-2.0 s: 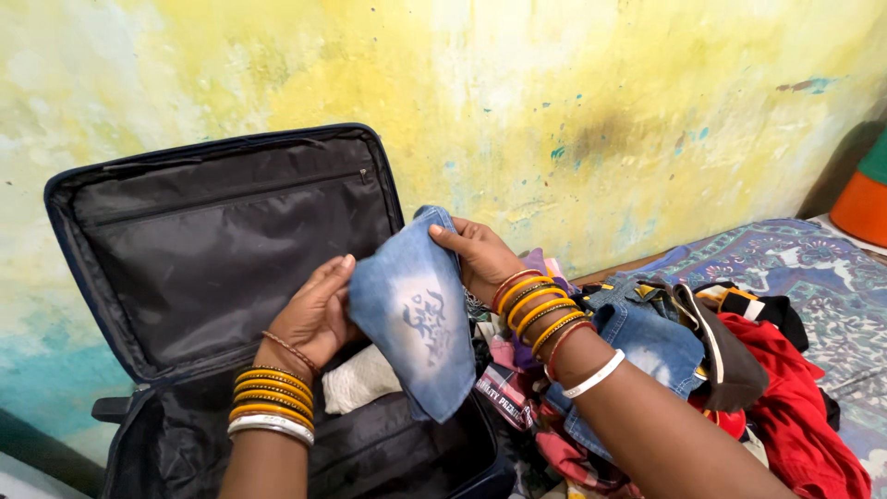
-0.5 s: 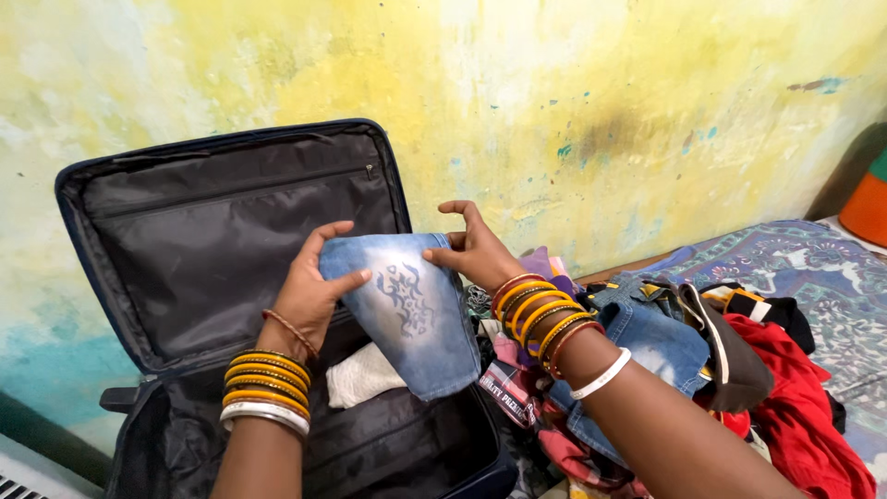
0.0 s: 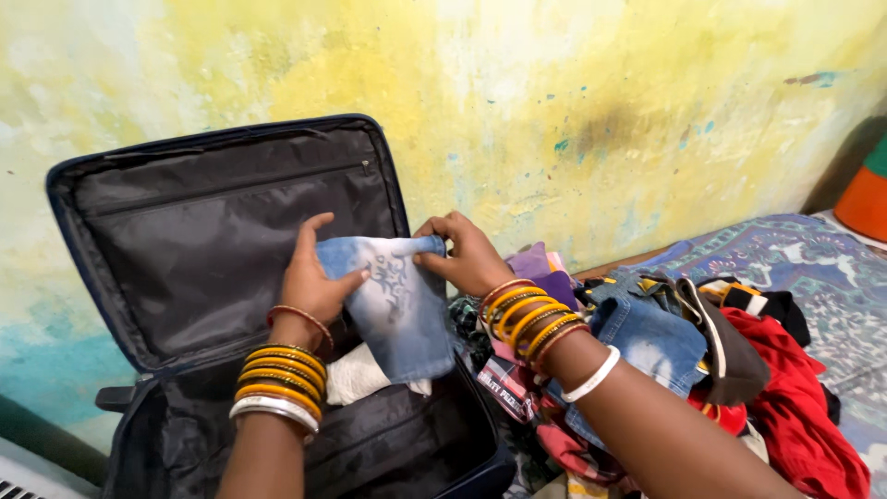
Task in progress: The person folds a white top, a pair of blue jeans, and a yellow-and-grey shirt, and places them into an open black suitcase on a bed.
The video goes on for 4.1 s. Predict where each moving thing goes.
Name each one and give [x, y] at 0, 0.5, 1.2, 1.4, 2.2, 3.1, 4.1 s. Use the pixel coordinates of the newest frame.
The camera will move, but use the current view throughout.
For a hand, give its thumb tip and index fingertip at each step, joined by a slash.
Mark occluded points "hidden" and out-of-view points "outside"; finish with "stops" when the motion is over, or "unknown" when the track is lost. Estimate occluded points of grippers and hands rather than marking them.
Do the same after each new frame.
light blue printed jeans: [391, 298] [413, 332] [410, 301] [423, 288] [375, 289] [368, 275] [393, 279]
left hand: [369, 275]/[333, 216] [399, 289]/[375, 247] [371, 268]/[339, 246] [448, 307]/[421, 262] [362, 251]/[375, 259] [310, 234]/[388, 243] [327, 262]/[355, 270]
right hand: [418, 261]/[417, 243] [393, 269]/[401, 259] [413, 290]/[422, 280] [415, 261]/[421, 268] [404, 315]/[372, 261] [366, 297]/[366, 248] [424, 231]/[437, 224]

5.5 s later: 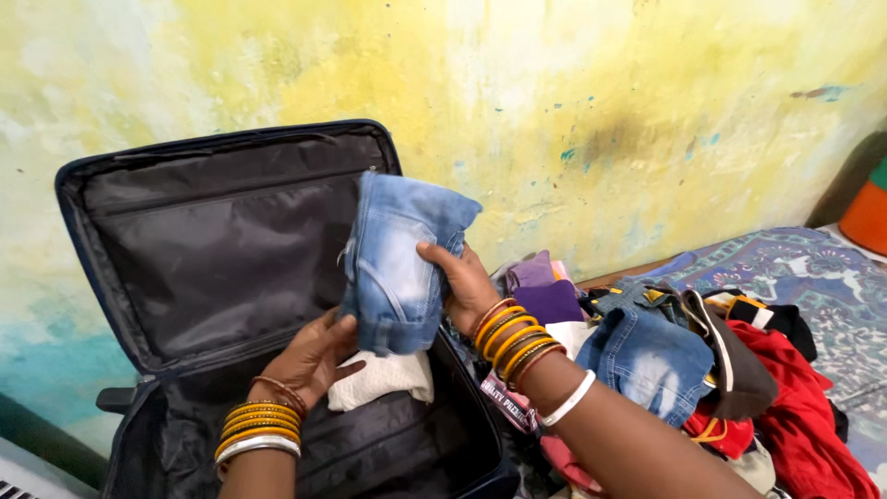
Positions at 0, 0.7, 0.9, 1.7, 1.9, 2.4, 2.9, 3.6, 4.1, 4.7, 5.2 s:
light blue printed jeans: [402, 263] [350, 276] [350, 284] [386, 289] [364, 284] [397, 331] [384, 409] [405, 437] [405, 443] [414, 426] [414, 426]
left hand: [352, 314]/[359, 304] [332, 275]/[330, 268] [321, 274]/[333, 267] [358, 259]/[389, 250] [312, 254]/[348, 241] [336, 327]/[338, 330] [341, 420]/[341, 429] [383, 455]/[358, 415] [393, 451]/[378, 405] [378, 432]/[363, 400] [426, 368]/[405, 325]
right hand: [423, 245]/[419, 233] [386, 322]/[393, 275] [393, 322]/[382, 279] [400, 266]/[414, 220] [408, 274]/[401, 271] [428, 315]/[419, 288] [405, 383]/[395, 358] [423, 411]/[408, 395] [424, 451]/[402, 397] [403, 430]/[393, 380] [423, 372]/[424, 324]

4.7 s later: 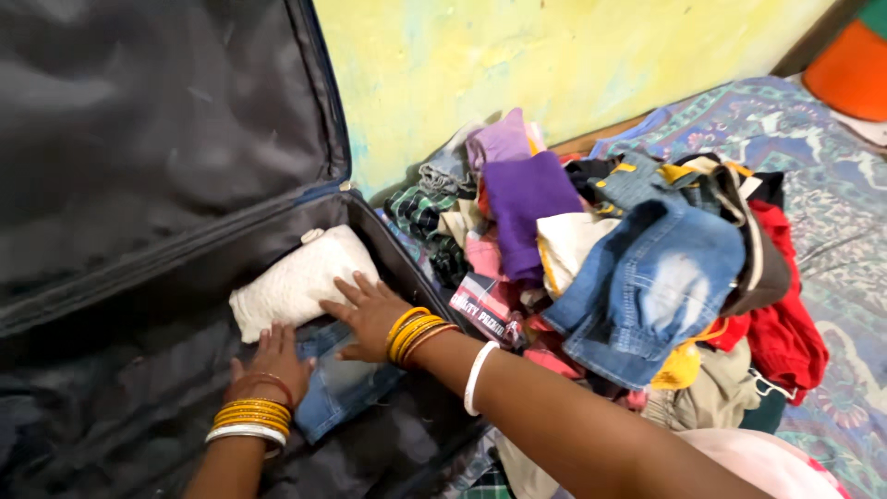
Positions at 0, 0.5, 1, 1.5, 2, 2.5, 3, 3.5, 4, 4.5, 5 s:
darker blue elastic-waist jeans: [656, 288] [656, 288] [656, 288] [643, 310] [521, 203] [388, 204] [256, 265] [335, 351] [446, 384] [402, 300] [387, 303]
left hand: [311, 360]/[287, 322] [367, 286]/[333, 230] [542, 239]/[509, 191] [564, 268]/[536, 210] [450, 220]/[429, 203] [307, 169]/[268, 169] [194, 141]/[240, 199] [276, 137]/[213, 125] [375, 9]/outside [288, 84]/[245, 81] [292, 123]/[187, 51]
right hand: [343, 360]/[323, 300] [364, 296]/[360, 228] [557, 232]/[563, 182] [619, 229]/[611, 216] [551, 109]/[557, 84] [449, 50]/[481, 5] [300, 238]/[246, 141] [350, 130]/[331, 68] [333, 163]/[356, 9] [416, 68]/[421, 46] [380, 102]/[367, 55]

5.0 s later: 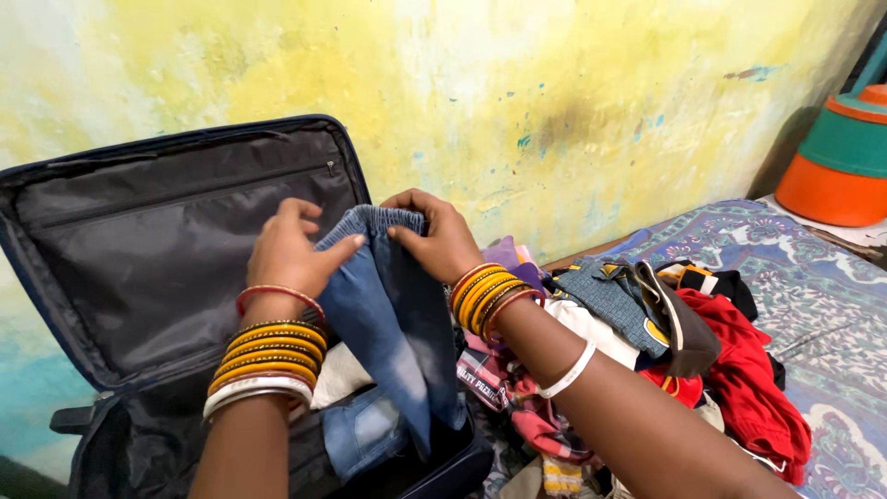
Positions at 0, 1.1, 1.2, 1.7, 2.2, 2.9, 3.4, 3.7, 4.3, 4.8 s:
darker blue elastic-waist jeans: [388, 316] [365, 304] [367, 305] [356, 314] [371, 290] [338, 306] [403, 335] [395, 320] [370, 322] [374, 296]
left hand: [350, 245]/[308, 218] [304, 198]/[295, 186] [314, 199]/[310, 193] [333, 220]/[323, 203] [318, 248]/[280, 198] [310, 213]/[280, 198] [284, 253]/[269, 267] [316, 276]/[355, 299] [313, 264]/[319, 255] [329, 257]/[257, 204]
right hand: [391, 232]/[385, 213] [347, 254]/[353, 193] [358, 240]/[360, 201] [362, 244]/[352, 219] [371, 253]/[365, 246] [363, 293]/[351, 287] [383, 248]/[376, 261] [411, 227]/[404, 235] [402, 246]/[388, 238] [407, 251]/[414, 186]

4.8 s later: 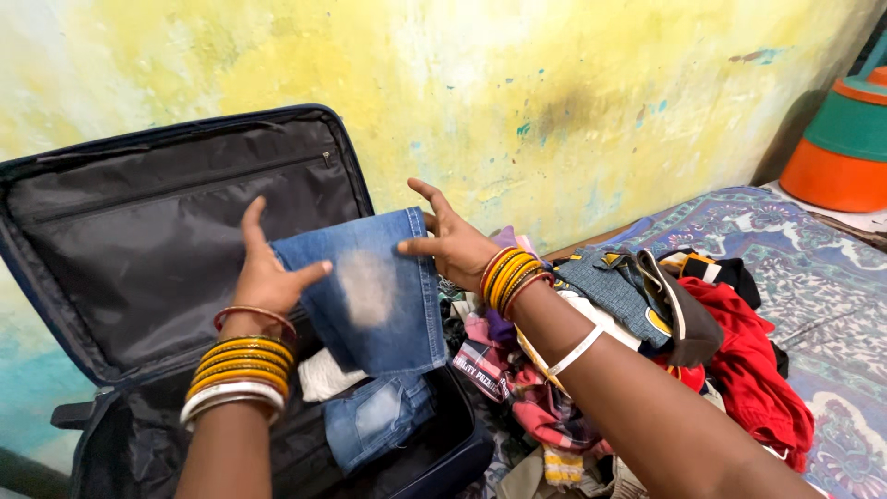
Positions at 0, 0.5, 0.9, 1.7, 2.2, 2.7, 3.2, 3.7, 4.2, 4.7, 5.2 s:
darker blue elastic-waist jeans: [370, 294] [367, 295] [368, 302] [367, 308] [339, 282] [343, 286] [342, 294] [352, 278] [337, 287] [350, 296] [336, 265]
left hand: [324, 255]/[251, 202] [303, 256]/[280, 229] [343, 279]/[311, 233] [318, 268]/[300, 263] [298, 230]/[327, 242] [331, 250]/[348, 245] [304, 238]/[342, 246] [344, 274]/[349, 258] [334, 243]/[348, 253] [337, 288]/[331, 294] [297, 239]/[325, 246]
right hand: [402, 248]/[408, 182] [398, 247]/[390, 231] [374, 251]/[370, 238] [385, 287]/[383, 274] [340, 290]/[330, 270] [352, 268]/[351, 252] [345, 294]/[348, 273] [391, 245]/[385, 226] [350, 289]/[351, 281] [376, 269]/[380, 261] [318, 330]/[329, 312]

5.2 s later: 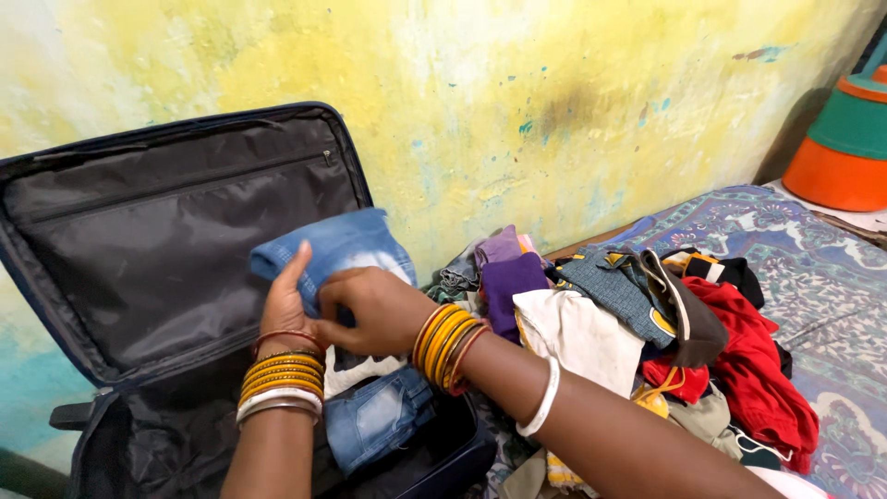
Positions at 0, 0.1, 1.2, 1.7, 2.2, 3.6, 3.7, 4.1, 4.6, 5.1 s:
darker blue elastic-waist jeans: [340, 263] [331, 261] [310, 284] [302, 322] [300, 386] [273, 424] [277, 423] [294, 410] stops
left hand: [300, 237]/[327, 244] [301, 250]/[317, 249] [220, 252]/[232, 240] [244, 307]/[257, 298] [252, 389]/[263, 384] [296, 471]/[276, 429] [294, 468]/[272, 428] [295, 360]/[262, 346] [340, 290]/[320, 284] [493, 247]/[485, 238]
right hand: [322, 329]/[333, 310] [323, 322]/[334, 308] [357, 296]/[353, 284] [351, 301]/[345, 280] [325, 367]/[327, 358] [315, 458]/[301, 419] [311, 450]/[302, 412] [315, 363]/[326, 333] [392, 282]/[394, 278] [543, 250]/[543, 258]

